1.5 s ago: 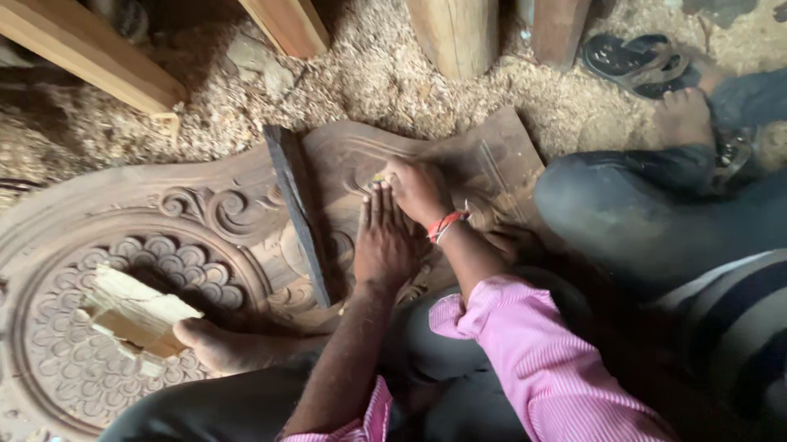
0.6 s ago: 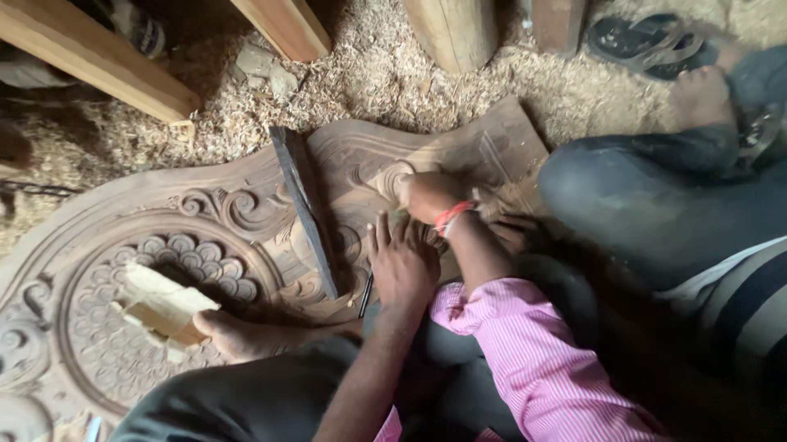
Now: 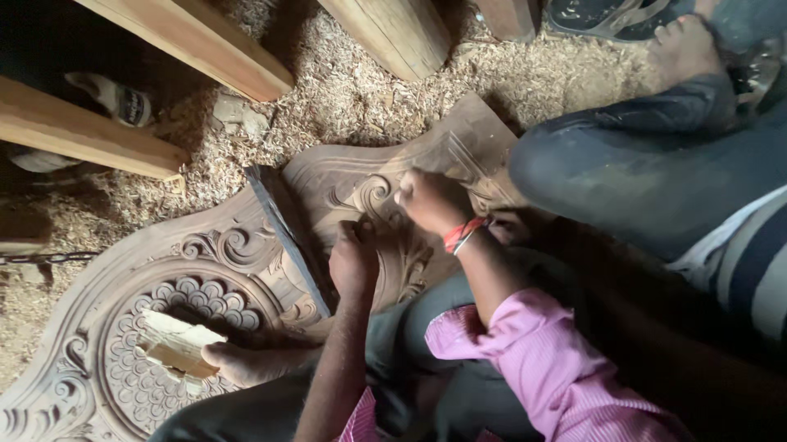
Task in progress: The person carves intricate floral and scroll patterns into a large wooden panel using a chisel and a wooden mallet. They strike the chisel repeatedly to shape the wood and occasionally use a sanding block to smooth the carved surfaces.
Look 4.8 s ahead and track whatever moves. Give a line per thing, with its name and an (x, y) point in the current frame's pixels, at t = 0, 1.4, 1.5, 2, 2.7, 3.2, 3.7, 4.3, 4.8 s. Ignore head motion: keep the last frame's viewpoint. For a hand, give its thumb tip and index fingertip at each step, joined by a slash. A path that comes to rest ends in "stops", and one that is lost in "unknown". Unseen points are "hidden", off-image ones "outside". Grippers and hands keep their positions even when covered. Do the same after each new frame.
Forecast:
small folded sandpaper piece: (365, 225) hidden hidden hidden (342, 192) (374, 206) (405, 220) hidden hidden
left hand: (369, 225)/(362, 233) (375, 179)/(359, 179) (373, 188)/(355, 190) (378, 215)/(356, 219) (345, 197)/(331, 211) (351, 211)/(340, 217) (417, 234)/(400, 235) (417, 242)/(395, 246) (426, 195)/(425, 196)
right hand: (399, 194)/(409, 190) (399, 165)/(408, 157) (399, 168)/(407, 160) (397, 167)/(408, 158) (396, 164)/(404, 157) (402, 162)/(410, 153) (437, 116)/(439, 112) (466, 108)/(463, 100) (458, 111)/(456, 105)

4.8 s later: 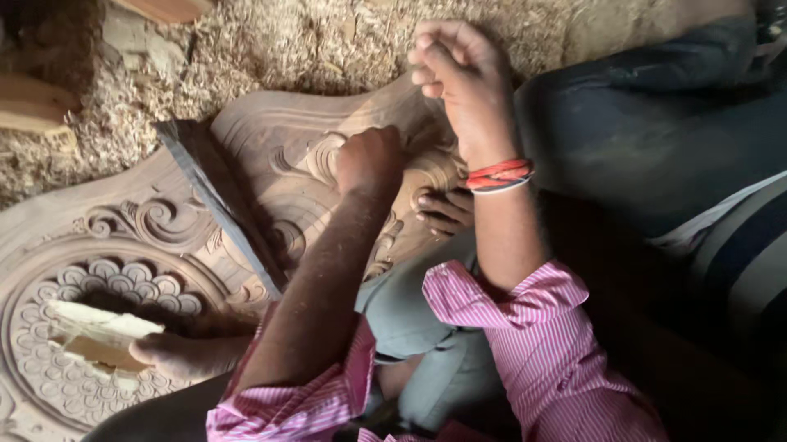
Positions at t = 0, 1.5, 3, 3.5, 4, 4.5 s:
small folded sandpaper piece: hidden hidden (389, 157) (369, 155) (375, 144) hidden
left hand: (385, 148)/(385, 149) (405, 150)/(384, 145) (382, 200)/(381, 159) (384, 183)/(392, 146) (390, 189)/(391, 157) (388, 167)/(374, 127)
right hand: (423, 44)/(419, 33) (415, 43)/(411, 35) (422, 47)/(414, 39) (410, 49)/(406, 40) (407, 60)/(401, 51) (405, 61)/(397, 49)

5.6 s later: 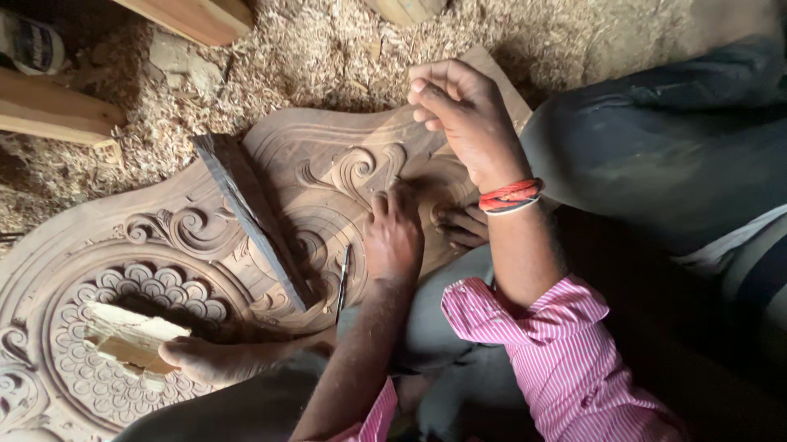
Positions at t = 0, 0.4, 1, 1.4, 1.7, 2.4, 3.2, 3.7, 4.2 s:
small folded sandpaper piece: (400, 187) (403, 183) (397, 152) (398, 150) (392, 137) hidden hidden hidden hidden
left hand: (410, 208)/(403, 180) (407, 220)/(405, 183) (400, 206)/(408, 178) (397, 198)/(402, 166) (398, 189)/(403, 167) (402, 251)/(405, 242) (399, 223)/(403, 214) (400, 255)/(404, 246) (382, 253)/(376, 258)

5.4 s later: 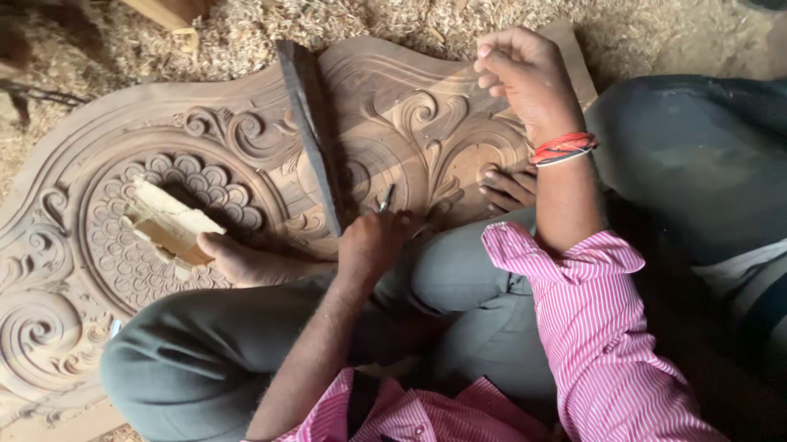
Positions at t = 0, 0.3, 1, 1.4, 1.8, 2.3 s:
small folded sandpaper piece: hidden (367, 200) (347, 157) (350, 145) (402, 154) (414, 171)
left hand: (401, 216)/(392, 228) (372, 210)/(362, 218) (336, 238)/(309, 193) (347, 230)/(339, 208) (346, 231)/(340, 195) (322, 242)/(300, 190)
right hand: (482, 53)/(480, 50) (426, 159)/(432, 164) (352, 153)/(348, 148) (355, 142)/(354, 132) (407, 163)/(411, 153) (410, 167)/(409, 155)

